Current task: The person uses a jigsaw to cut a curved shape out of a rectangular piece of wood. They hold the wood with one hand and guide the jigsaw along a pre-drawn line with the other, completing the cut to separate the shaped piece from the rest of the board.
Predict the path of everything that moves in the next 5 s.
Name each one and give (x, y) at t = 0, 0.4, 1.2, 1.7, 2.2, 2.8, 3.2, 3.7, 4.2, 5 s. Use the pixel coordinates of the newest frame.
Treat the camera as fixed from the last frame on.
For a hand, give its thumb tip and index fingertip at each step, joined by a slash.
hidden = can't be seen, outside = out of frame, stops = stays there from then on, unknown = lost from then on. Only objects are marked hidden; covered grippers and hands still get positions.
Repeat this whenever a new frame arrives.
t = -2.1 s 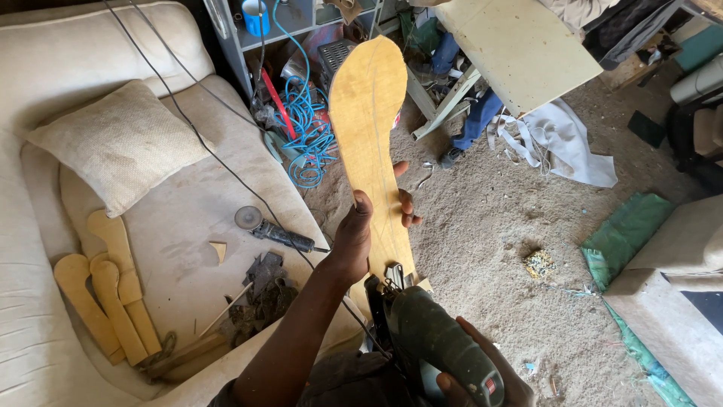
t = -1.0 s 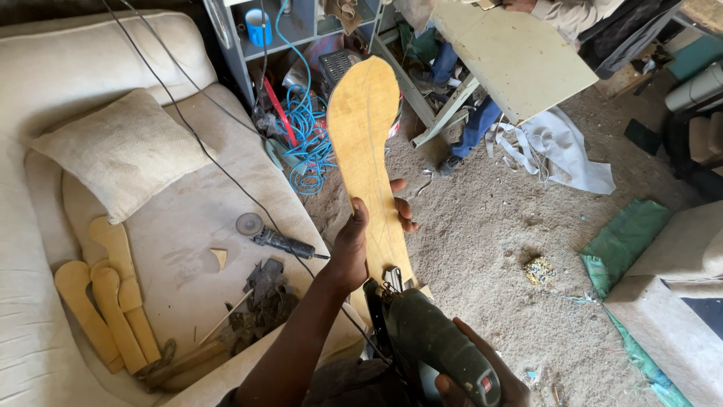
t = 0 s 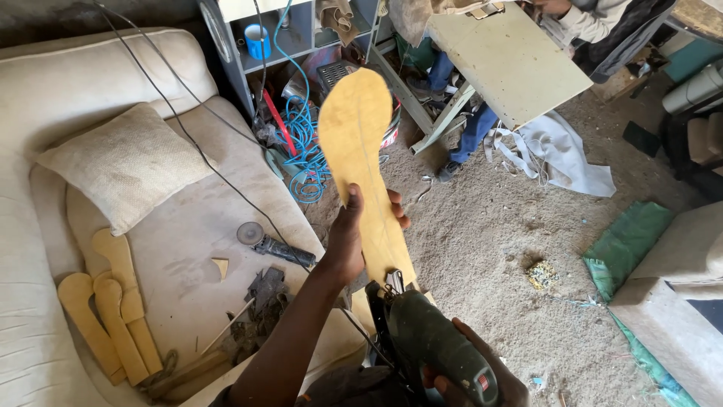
curved yellow plywood piece with pencil line: (361, 176) (360, 178) (356, 183) (357, 184) (359, 183) (355, 186) (353, 187) (360, 187) (357, 190) (367, 190)
left hand: (348, 190)/(397, 200) (354, 190)/(396, 199) (329, 180)/(388, 194) (328, 180)/(390, 190) (324, 188)/(386, 194) (323, 195)/(388, 200) (322, 197)/(383, 195) (330, 200)/(394, 201) (329, 200)/(385, 190) (339, 200)/(398, 204)
right hand: (433, 381)/(455, 326) (433, 379)/(453, 326) (434, 374)/(453, 325) (429, 378)/(453, 326) (435, 378)/(449, 329) (423, 377)/(443, 324) (419, 375)/(441, 324) (427, 379)/(447, 326) stops

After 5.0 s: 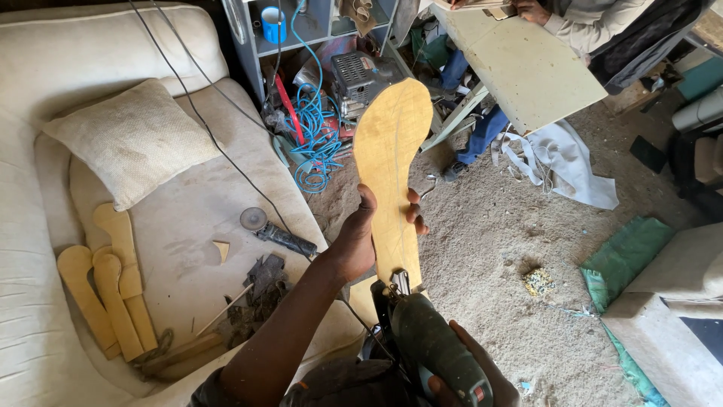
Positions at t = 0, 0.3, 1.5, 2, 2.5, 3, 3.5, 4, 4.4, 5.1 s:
curved yellow plywood piece with pencil line: (386, 184) (388, 185) (388, 190) (387, 190) (385, 191) (387, 193) (391, 196) stops
left hand: (358, 192)/(416, 201) (359, 192)/(415, 198) (363, 194)/(409, 191) (361, 197)/(412, 207) (361, 198)/(408, 202) (362, 198)/(411, 210) (372, 203)/(416, 215) stops

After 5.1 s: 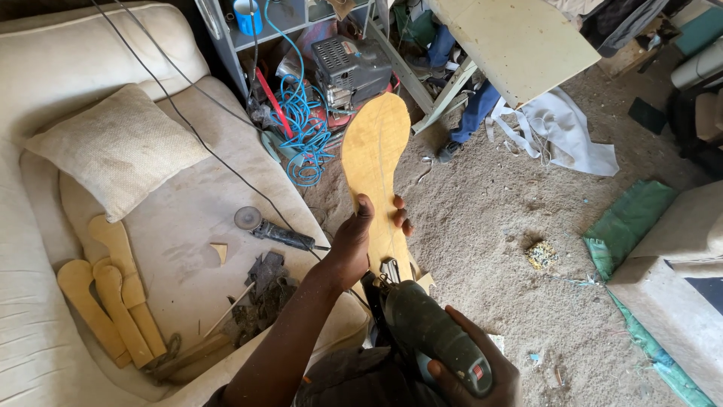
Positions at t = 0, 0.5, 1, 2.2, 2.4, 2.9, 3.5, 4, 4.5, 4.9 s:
curved yellow plywood piece with pencil line: (375, 189) (376, 191) (373, 193) (376, 197) (375, 198) (373, 201) (369, 214) (361, 219) (364, 224) (355, 223)
dark green electric jigsaw: (427, 332) (427, 332) (426, 333) (426, 338) (425, 340) (424, 341) (414, 347) (412, 349) stops
left hand: (354, 200)/(402, 208) (357, 203)/(401, 211) (355, 203)/(398, 212) (359, 211)/(399, 217) (359, 214)/(395, 213) (354, 217)/(394, 220) (342, 224)/(392, 231) (343, 213)/(383, 199) (300, 209)/(389, 194) (289, 208)/(385, 192)
right hand: (428, 364)/(447, 315) (429, 366)/(447, 314) (427, 366)/(447, 315) (427, 372)/(442, 321) (425, 375)/(443, 321) (417, 379)/(433, 315) (410, 395)/(430, 326) (410, 396)/(429, 330) (415, 398)/(429, 326) (404, 390)/(425, 326)

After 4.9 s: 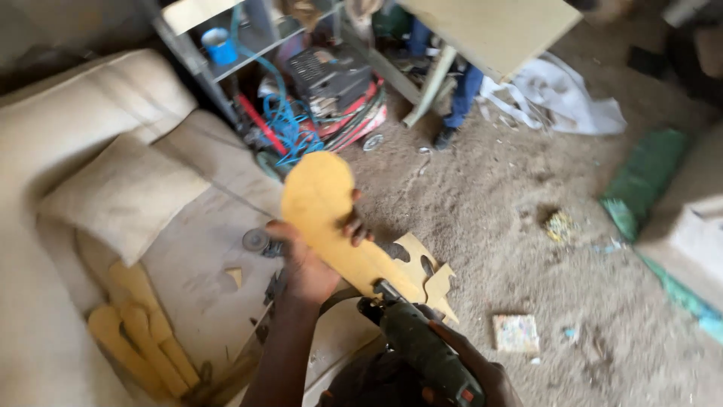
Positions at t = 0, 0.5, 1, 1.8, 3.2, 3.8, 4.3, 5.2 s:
curved yellow plywood piece with pencil line: (336, 234) (328, 226) (347, 213) (354, 204) (364, 207) stops
dark green electric jigsaw: (420, 346) (424, 338) (430, 329) (434, 322) (435, 323) stops
left hand: (265, 235)/(361, 196) (270, 232)/(362, 189) (298, 214)/(387, 178) (306, 202)/(392, 168) (322, 203)/(385, 172) (323, 198)/(385, 175) (329, 199)/(386, 174) (329, 197)/(386, 173)
right hand: (422, 388)/(434, 320) (425, 369)/(438, 313) (441, 366)/(449, 307) (447, 359)/(456, 302) (449, 363)/(460, 305) (445, 360)/(456, 303) stops

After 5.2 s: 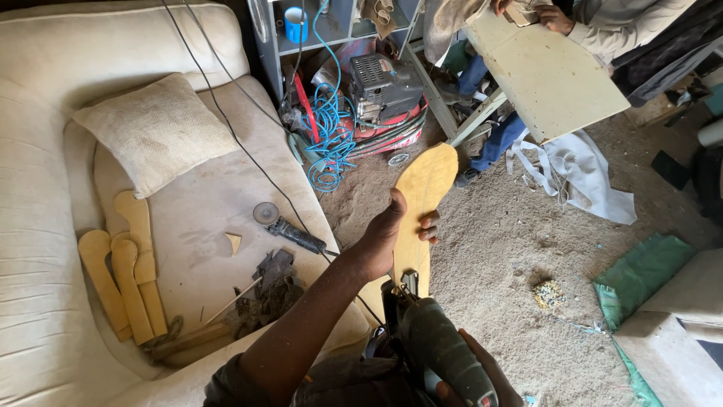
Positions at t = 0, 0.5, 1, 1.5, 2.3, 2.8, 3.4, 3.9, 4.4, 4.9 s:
left hand: (390, 193)/(441, 191) (388, 196)/(440, 195) (385, 194)/(439, 198) (385, 197)/(429, 202) (381, 202)/(411, 229) (377, 203)/(407, 231) (377, 205)/(406, 225) (379, 207)/(420, 222) (379, 206)/(431, 212) (399, 206)/(428, 200)

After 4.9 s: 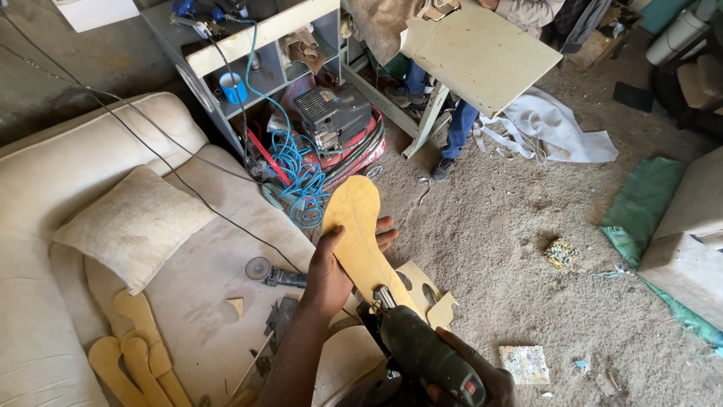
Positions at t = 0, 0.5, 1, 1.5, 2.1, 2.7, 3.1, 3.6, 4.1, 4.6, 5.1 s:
curved yellow plywood piece with pencil line: (357, 240) (350, 247) (351, 247) (352, 248) (362, 244) (366, 219) (372, 216) (366, 223) (377, 230) (453, 237) (476, 243)
dark green electric jigsaw: (423, 350) (419, 351) (419, 351) (418, 353) (425, 348) (420, 323) (418, 320) (414, 325) (417, 334) (454, 357) (482, 377)
left hand: (341, 228)/(376, 211) (309, 217)/(357, 208) (315, 217)/(358, 203) (312, 226)/(357, 207) (326, 219)/(374, 209) (330, 189)/(375, 179) (346, 181)/(381, 178) (340, 191)/(374, 186) (354, 196)/(388, 193) (444, 196)/(477, 209) (470, 201)/(497, 220)
right hand: (427, 383)/(441, 332) (425, 385)/(437, 334) (426, 381)/(438, 334) (421, 386)/(432, 332) (429, 379)/(444, 333) (426, 351)/(439, 306) (440, 344)/(445, 303) (418, 350)/(437, 308) (417, 363)/(435, 320) (454, 393)/(475, 341) outside/(488, 356)

